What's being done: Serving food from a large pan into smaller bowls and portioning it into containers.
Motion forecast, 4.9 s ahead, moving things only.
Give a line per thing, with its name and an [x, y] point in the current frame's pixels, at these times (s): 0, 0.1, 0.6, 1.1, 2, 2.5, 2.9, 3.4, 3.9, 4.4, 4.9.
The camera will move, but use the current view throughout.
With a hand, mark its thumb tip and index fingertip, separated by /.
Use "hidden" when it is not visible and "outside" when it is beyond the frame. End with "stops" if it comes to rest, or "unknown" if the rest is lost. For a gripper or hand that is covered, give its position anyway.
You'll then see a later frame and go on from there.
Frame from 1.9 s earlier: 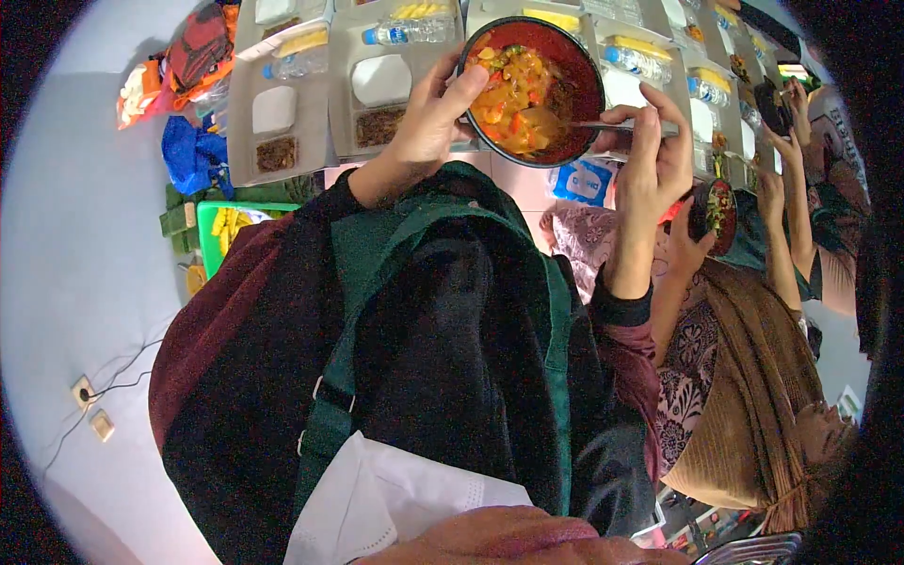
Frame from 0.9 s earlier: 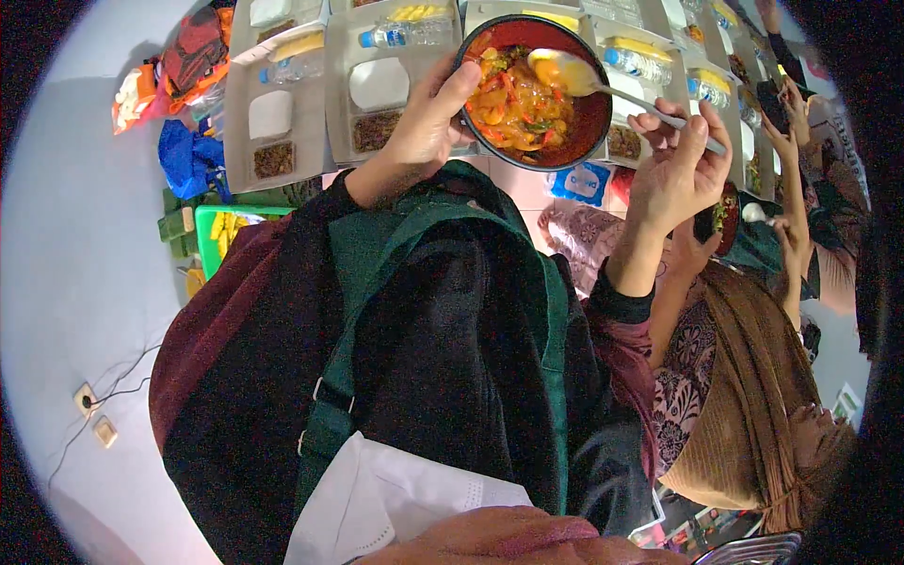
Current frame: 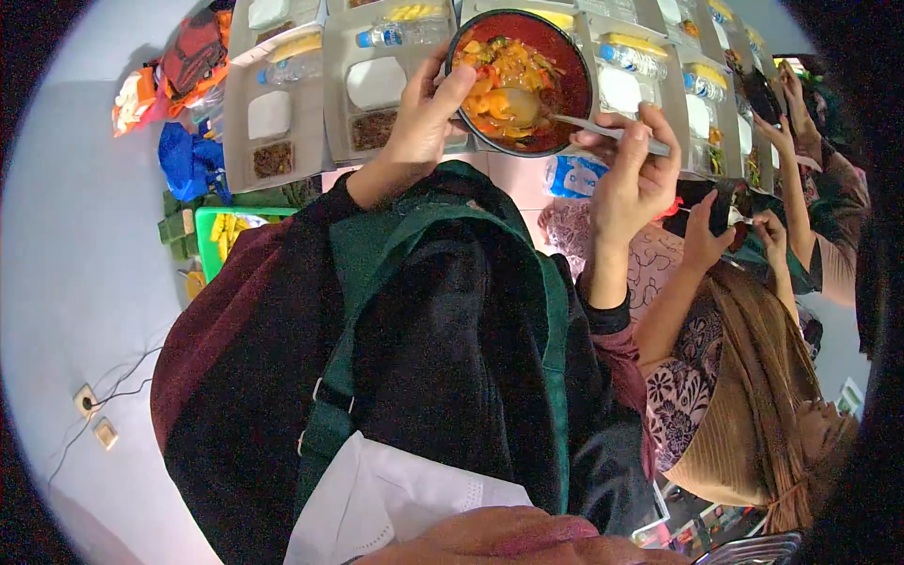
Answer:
black bowl with red interior: [520, 82] [521, 87] [518, 86] [523, 95] [526, 102] [527, 107] [542, 156] [439, 98] [376, 82] [325, 87] [294, 98]
metal spoon: [576, 121] [571, 127] [580, 120] [579, 131] [596, 120] [600, 114] [606, 135] [514, 80] [461, 74] [498, 71] [466, 68]
left hand: [465, 68]/[459, 44] [468, 71]/[459, 46] [463, 70]/[458, 46] [467, 74]/[467, 48] [470, 80]/[471, 56] [471, 87]/[480, 71] [502, 140]/[496, 120] [389, 102]/[390, 87] [332, 83]/[343, 72] [284, 98]/[296, 87] [239, 120]/[269, 96]
right hand: [636, 128]/[637, 106] [622, 126]/[624, 105] [651, 124]/[647, 108] [636, 135]/[638, 109] [663, 130]/[656, 115] [667, 126]/[666, 110] [659, 121]/[658, 106] [568, 64]/[569, 52] [509, 64]/[512, 56] [542, 60]/[547, 54] [497, 68]/[497, 61]

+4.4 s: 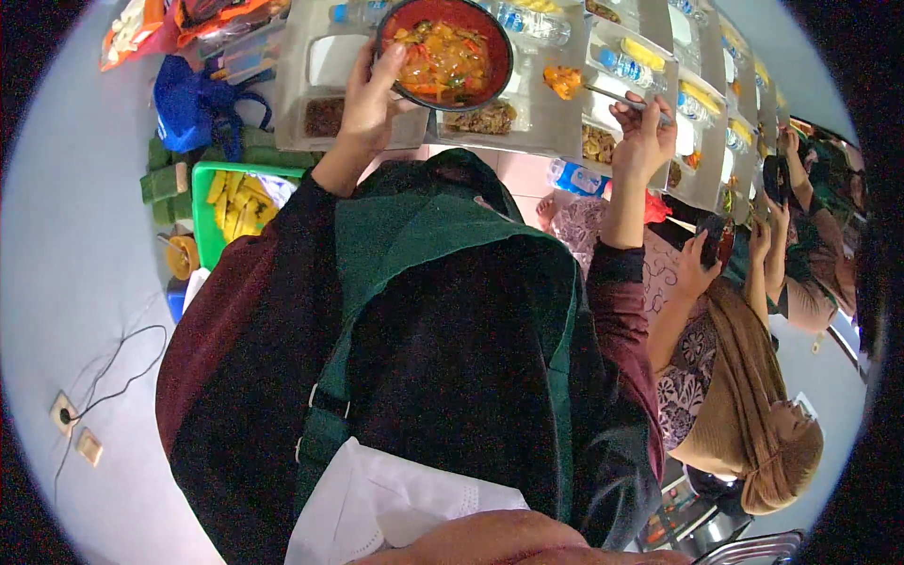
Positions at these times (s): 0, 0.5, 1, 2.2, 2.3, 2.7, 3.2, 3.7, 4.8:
black bowl with red interior: [444, 51] [420, 53] [458, 59] [533, 92] [535, 94] [532, 92] [541, 92] [536, 96] [548, 99]
metal spoon: [607, 95] [585, 84] [626, 103] [624, 112] [630, 112] [640, 106] [643, 100] [652, 110] [640, 113]
left hand: [400, 48]/[393, 36] [346, 57]/[375, 38] [402, 55]/[402, 37] [481, 71]/[480, 49] [484, 72]/[484, 51] [480, 71]/[487, 52] [483, 69]/[491, 50] [477, 74]/[490, 57] [498, 89]/[485, 44]
right hand: [654, 106]/[655, 98] [618, 98]/[616, 90] [679, 123]/[677, 114] [689, 119]/[688, 91] [697, 121]/[698, 93] [710, 121]/[713, 95] [714, 129]/[720, 103] [728, 153]/[747, 130] [693, 134]/[705, 107]

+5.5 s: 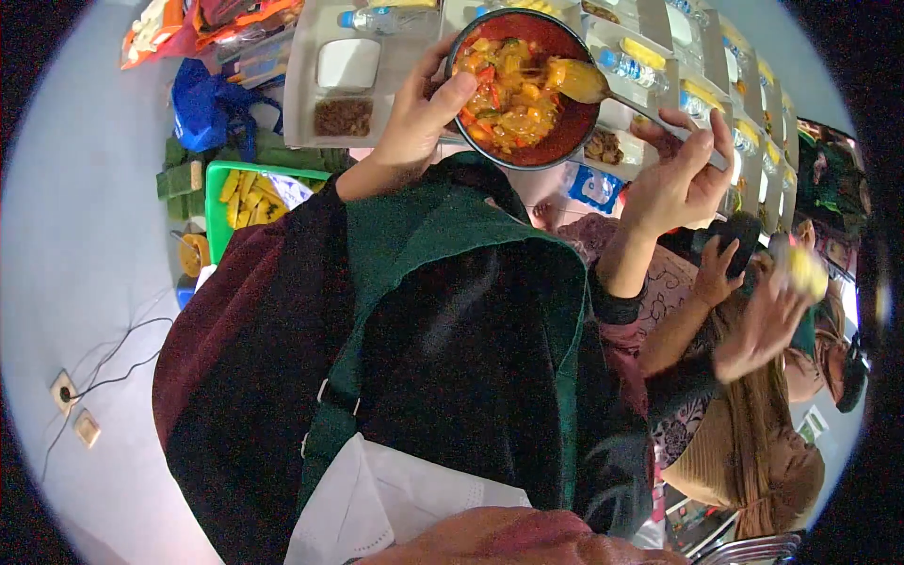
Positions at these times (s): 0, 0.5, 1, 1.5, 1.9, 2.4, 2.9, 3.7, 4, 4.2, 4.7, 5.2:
black bowl with red interior: [523, 89] [512, 82] [495, 78] [467, 58] [476, 52] [465, 48] [445, 37] [477, 56] [507, 72] [520, 79] [537, 98] [535, 97]
metal spoon: [633, 107] [601, 104] [584, 88] [568, 50] [566, 54] [615, 87] [587, 95] [584, 74] [569, 88] [580, 90] [584, 95] [610, 99]
left hand: [471, 75]/[464, 43] [464, 68]/[457, 33] [442, 60]/[440, 37] [412, 45]/[420, 30] [436, 40]/[431, 27] [426, 34]/[424, 24] [386, 30]/[400, 23] [417, 43]/[433, 24] [450, 56]/[456, 37] [465, 71]/[462, 35] [496, 99]/[481, 45] [473, 85]/[479, 53]
right hand: [706, 134]/[709, 114] [670, 117]/[673, 91] [656, 83]/[644, 65] [639, 45]/[627, 27] [630, 49]/[622, 37] [669, 101]/[663, 90] [622, 107]/[620, 99] [681, 96]/[681, 79] [621, 78]/[622, 63] [653, 89]/[643, 82] [642, 100]/[638, 88] [674, 134]/[680, 112]

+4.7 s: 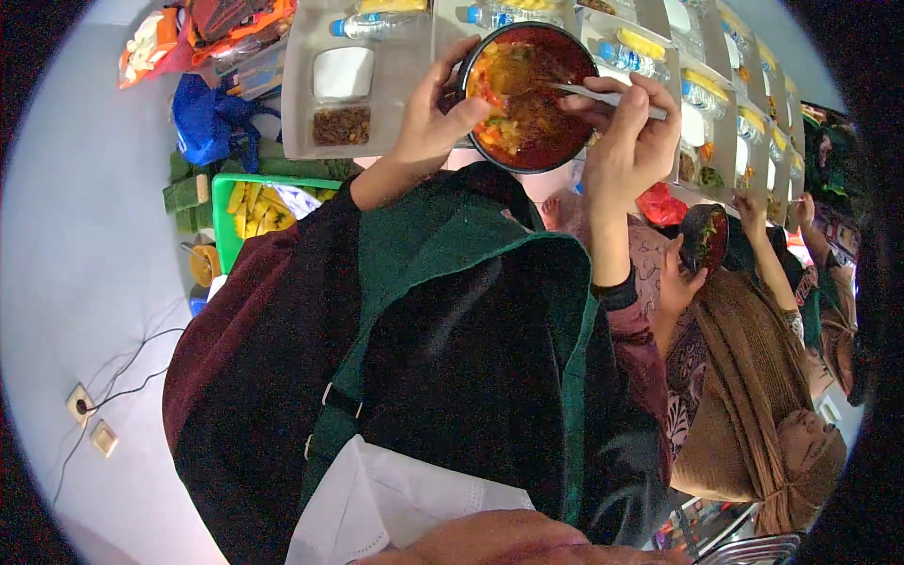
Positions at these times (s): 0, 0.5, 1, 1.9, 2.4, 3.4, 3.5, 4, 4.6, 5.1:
black bowl with red interior: [531, 96] [530, 96] [525, 92] [521, 87] [521, 92] [471, 65] [459, 58] [429, 57] [440, 58] [458, 52]
metal spoon: [579, 90] [605, 93] [571, 85] [605, 94] [564, 84] [611, 89] [618, 93] [580, 77] [591, 82] [611, 79]
left hand: [488, 100]/[472, 45] [464, 87]/[472, 54] [463, 90]/[467, 50] [441, 73]/[461, 62] [477, 91]/[462, 47] [431, 60]/[427, 45] [418, 57]/[416, 41] [371, 63]/[390, 45] [386, 62]/[394, 50] [408, 49]/[415, 37]
right hand: [638, 92]/[634, 80] [673, 127]/[679, 103] [630, 80]/[628, 68] [687, 106]/[679, 87] [631, 84]/[621, 72] [666, 104]/[658, 97] [670, 108]/[664, 100] [618, 71]/[618, 66] [632, 78]/[632, 73] [657, 84]/[649, 80]

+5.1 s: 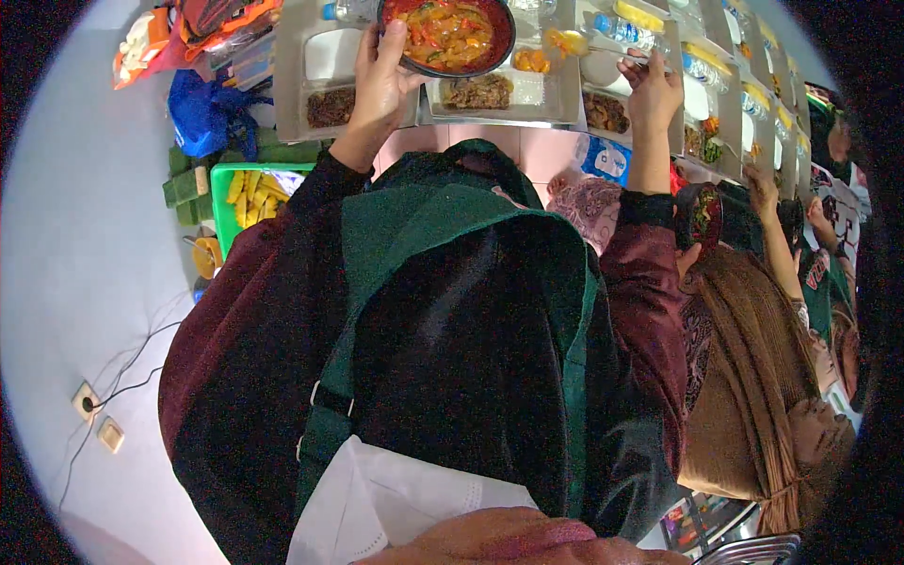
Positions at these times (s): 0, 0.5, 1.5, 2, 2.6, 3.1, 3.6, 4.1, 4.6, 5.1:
black bowl with red interior: [446, 27] [485, 34] [505, 50] [513, 57] [507, 54] [498, 49] [500, 51] [503, 52] [478, 41] [413, 32]
metal spoon: [607, 51] [563, 25] [606, 48] [585, 37] [574, 35] [613, 61] [603, 61] [595, 62] [614, 57] [580, 62]
left hand: [393, 26]/[403, 15] [431, 25]/[438, 14] [445, 39]/[442, 12] [467, 56]/[452, 15] [457, 47]/[446, 18] [445, 42]/[437, 13] [467, 48]/[443, 12] [461, 45]/[443, 15] [434, 36]/[422, 18] [353, 42]/[362, 25]
right hand: [655, 54]/[647, 51] [629, 33]/[619, 20] [677, 40]/[666, 23] [660, 36]/[650, 28] [652, 47]/[639, 38] [689, 68]/[683, 51] [666, 54]/[661, 36] [659, 62]/[651, 47] [678, 69]/[671, 55] [606, 62]/[603, 54]

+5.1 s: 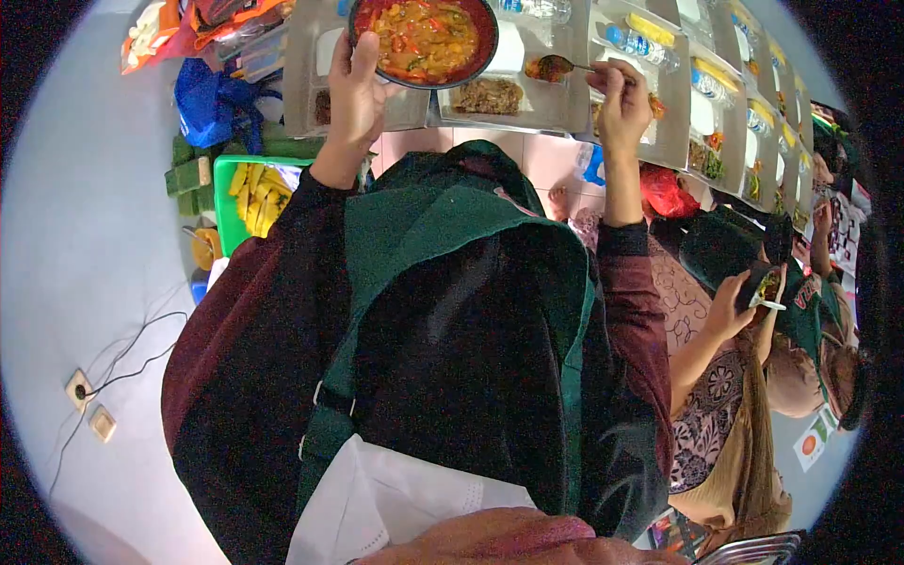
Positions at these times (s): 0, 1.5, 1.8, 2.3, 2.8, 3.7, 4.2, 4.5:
black bowl with red interior: [424, 31] [279, 34] [343, 99] [409, 149] [341, 232] [268, 261] stops
metal spoon: [588, 69] [644, 63] [585, 41] [520, 170] [423, 161] [282, 213] [296, 213] [291, 212]
white cardboard meal box: [314, 62] [314, 62] [314, 62] [314, 62] [314, 62] [371, 53] [368, 53] [366, 39]
left hand: [364, 38]/[373, 22] [232, 77]/[243, 53] [323, 144]/[300, 119] [368, 183]/[326, 138] [302, 264]/[301, 216] [246, 298]/[243, 266] stops
right hand: [613, 70]/[611, 62] [706, 90]/[696, 77] [689, 68]/[671, 43] [596, 167]/[599, 119] [476, 117]/[452, 120] [437, 107]/[428, 100] [432, 107]/[427, 96] [429, 87]/[426, 85]

